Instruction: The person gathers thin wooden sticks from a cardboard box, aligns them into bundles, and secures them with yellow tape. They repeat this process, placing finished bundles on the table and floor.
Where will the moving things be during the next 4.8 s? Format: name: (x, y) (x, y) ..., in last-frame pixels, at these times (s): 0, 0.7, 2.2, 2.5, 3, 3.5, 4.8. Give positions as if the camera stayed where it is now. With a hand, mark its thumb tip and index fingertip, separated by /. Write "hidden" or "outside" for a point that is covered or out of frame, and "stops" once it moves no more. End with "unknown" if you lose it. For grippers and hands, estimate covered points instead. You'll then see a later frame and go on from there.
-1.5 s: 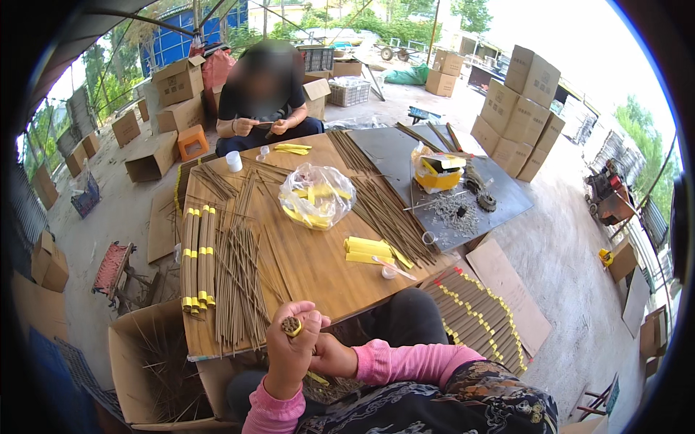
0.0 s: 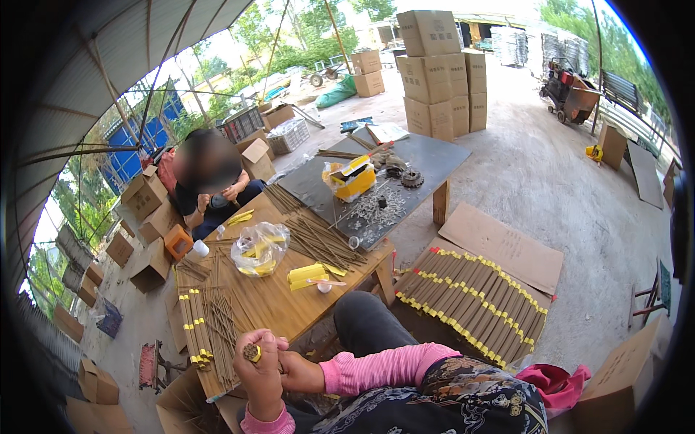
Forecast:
bundle of thin brown sticks with yellow bands: (258, 357) (291, 311) (245, 367) (242, 367) (241, 366) (238, 353) (249, 343)
left hand: (267, 336)/(268, 333) (179, 363)/(174, 350) (188, 328)/(192, 328) (182, 328)/(189, 331) (195, 330)/(199, 330) (177, 353)/(179, 325) (245, 326)/(224, 314)
right hand: (268, 382)/(255, 350) (292, 268)/(286, 260) (245, 382)/(254, 383) (242, 382)/(251, 382) (243, 382)/(243, 375) (241, 365)/(240, 362) (249, 367)/(230, 344)

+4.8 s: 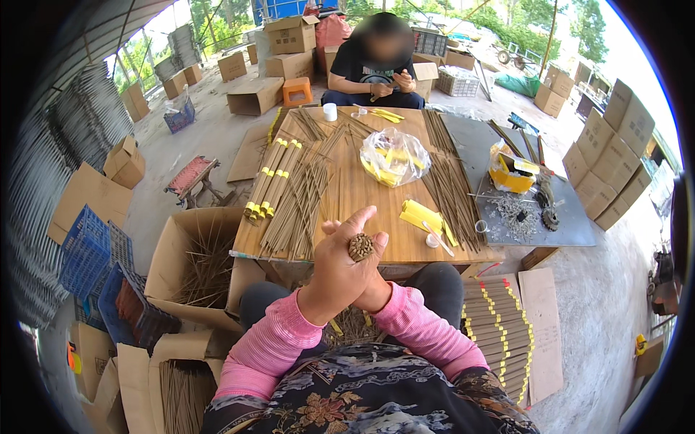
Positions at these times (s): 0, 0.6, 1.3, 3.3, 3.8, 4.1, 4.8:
bundle of thin brown sticks with yellow bands: (361, 252) (341, 283) (357, 325) (337, 282) (336, 278) (334, 280) (337, 289)
yellow paper strip: hidden hidden hidden (407, 211) (386, 175) (357, 268) (345, 282)
left hand: (381, 236)/(368, 206) (391, 264)/(385, 247) (383, 290)/(385, 306) (341, 275)/(346, 290) (337, 272)/(343, 287) (335, 276)/(343, 288) (338, 286)/(349, 280)
right hand: (329, 269)/(332, 233) (389, 260)/(399, 246) (387, 285)/(391, 283) (411, 217)/(405, 216) (384, 182)/(381, 179) (362, 262)/(358, 261) (347, 286)/(351, 269)

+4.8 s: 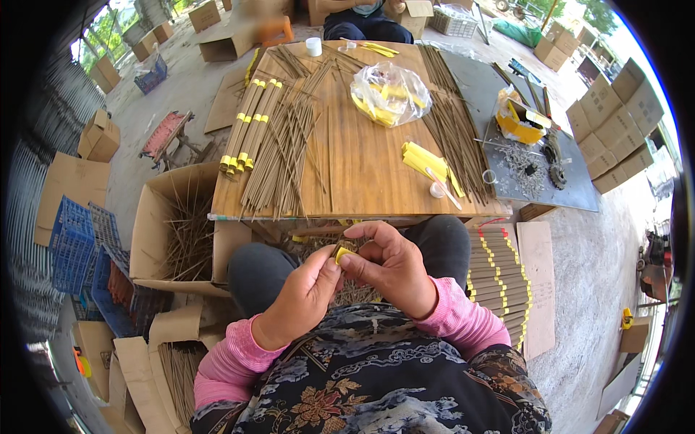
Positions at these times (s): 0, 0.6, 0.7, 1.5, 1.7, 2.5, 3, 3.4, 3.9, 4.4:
bundle of thin brown sticks with yellow bands: (335, 264) (333, 265) (337, 267) (359, 266) (363, 276) (367, 276) (369, 279) (371, 279) (373, 272) (378, 280)
yellow paper strip: (344, 255) (337, 251) (340, 252) (366, 256) (377, 269) (373, 267) (375, 272) (375, 273) (372, 244) (378, 250)
left hand: (336, 262)/(348, 250) (327, 255)/(343, 260) (328, 256)/(346, 263) (356, 263)/(365, 270) (362, 271)/(376, 275) (360, 269)/(375, 277) (363, 273)/(376, 293) (366, 271)/(379, 290) (369, 278)/(373, 252) (371, 287)/(379, 255)
right hand: (347, 261)/(350, 237) (338, 259)/(340, 234) (339, 260)/(341, 234) (364, 265)/(369, 233) (373, 277)/(379, 244) (374, 279)/(376, 238) (376, 285)/(375, 239) (378, 291)/(377, 234) (379, 282)/(387, 276) (383, 293)/(385, 261)

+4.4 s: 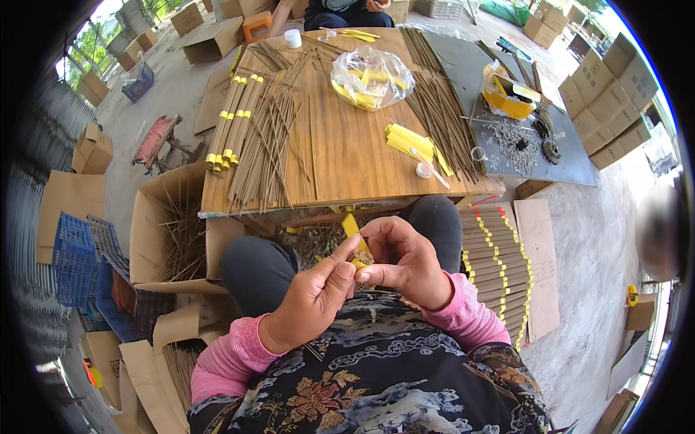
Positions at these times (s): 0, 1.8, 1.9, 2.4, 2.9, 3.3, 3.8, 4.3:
bundle of thin brown sticks with yellow bands: (356, 264) (374, 280) (373, 279) (370, 288) (361, 291) (352, 302) (365, 292) (363, 250)
yellow paper strip: (354, 233) (362, 262) (361, 262) (364, 274) (378, 287) (382, 298) (375, 286) (359, 252)
left hand: (348, 271)/(356, 239) (371, 280)/(354, 223) (371, 280)/(355, 223) (378, 283)/(365, 233) (371, 287)/(365, 235) (363, 270)/(370, 239) (369, 272)/(381, 244) (364, 265)/(353, 224)
right hand: (361, 277)/(363, 244) (379, 297)/(373, 280) (379, 296)/(373, 280) (387, 293)/(376, 281) (387, 291)/(372, 279) (393, 293)/(373, 287) (395, 305)/(376, 301) (369, 274)/(377, 252)

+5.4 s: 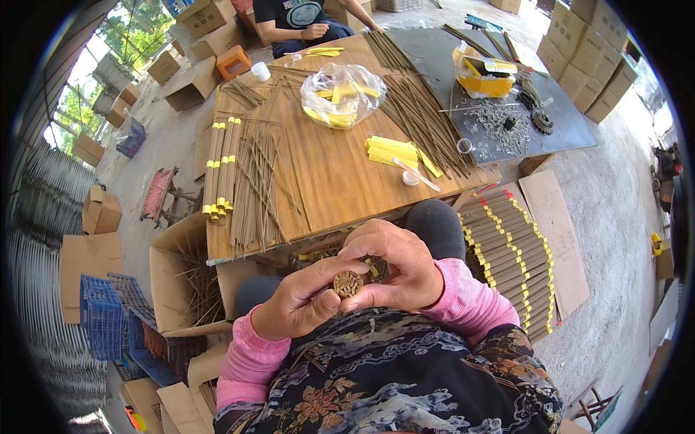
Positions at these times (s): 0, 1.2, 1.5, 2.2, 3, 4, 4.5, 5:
bundle of thin brown sticks with yellow bands: (347, 285) (316, 253) (314, 267) (304, 291) (305, 296) (304, 295) (310, 293) (312, 269)
yellow paper strip: (350, 294) (309, 218) (296, 224) (273, 245) (275, 254) (265, 253) (272, 251) (277, 226)
flat wooden glue spatula: (417, 175) (409, 164) (347, 216) (304, 249) (303, 265) (295, 258) (298, 257) (411, 166)
left hand: (337, 300)/(362, 271) (294, 224)/(312, 208) (276, 233)/(303, 211) (248, 244)/(280, 225) (252, 252)/(285, 234) (242, 251)/(281, 233) (248, 250)/(287, 234) (260, 236)/(284, 218)
right hand: (350, 313)/(346, 257) (422, 181)/(424, 182) (376, 237)/(361, 231) (329, 268)/(311, 244) (332, 266)/(321, 272) (330, 270)/(312, 249) (333, 269)/(316, 248) (426, 181)/(426, 171)

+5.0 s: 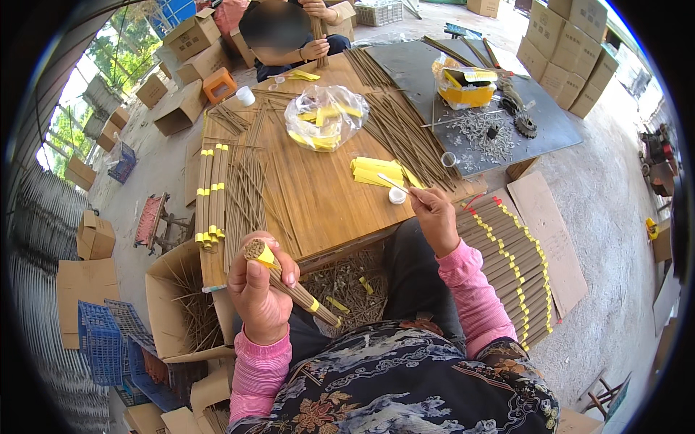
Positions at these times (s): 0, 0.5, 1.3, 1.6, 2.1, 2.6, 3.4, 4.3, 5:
bundle of thin brown sticks with yellow bands: (302, 296) (319, 284) (320, 296) (332, 329) (323, 349) (313, 344) (309, 333) (302, 306) (305, 295)
yellow paper strip: (266, 257) (300, 250) (326, 283) (341, 314) (324, 344) (308, 324) (302, 314) (272, 298) (293, 300)
left hand: (250, 267)/(273, 248) (288, 254)/(300, 245) (323, 291)/(319, 265) (330, 326)/(338, 296) (313, 352)/(342, 321) (288, 329)/(325, 297) (277, 318)/(319, 283) (289, 287)/(296, 288) (312, 282)/(309, 284)
right hand: (413, 199)/(412, 189) (401, 197)/(400, 196) (319, 318)/(306, 253) (338, 345)/(311, 286) (337, 352)/(308, 312) (328, 332)/(297, 290) (326, 310)/(294, 269) (297, 324)/(277, 298) (292, 307)/(278, 281)

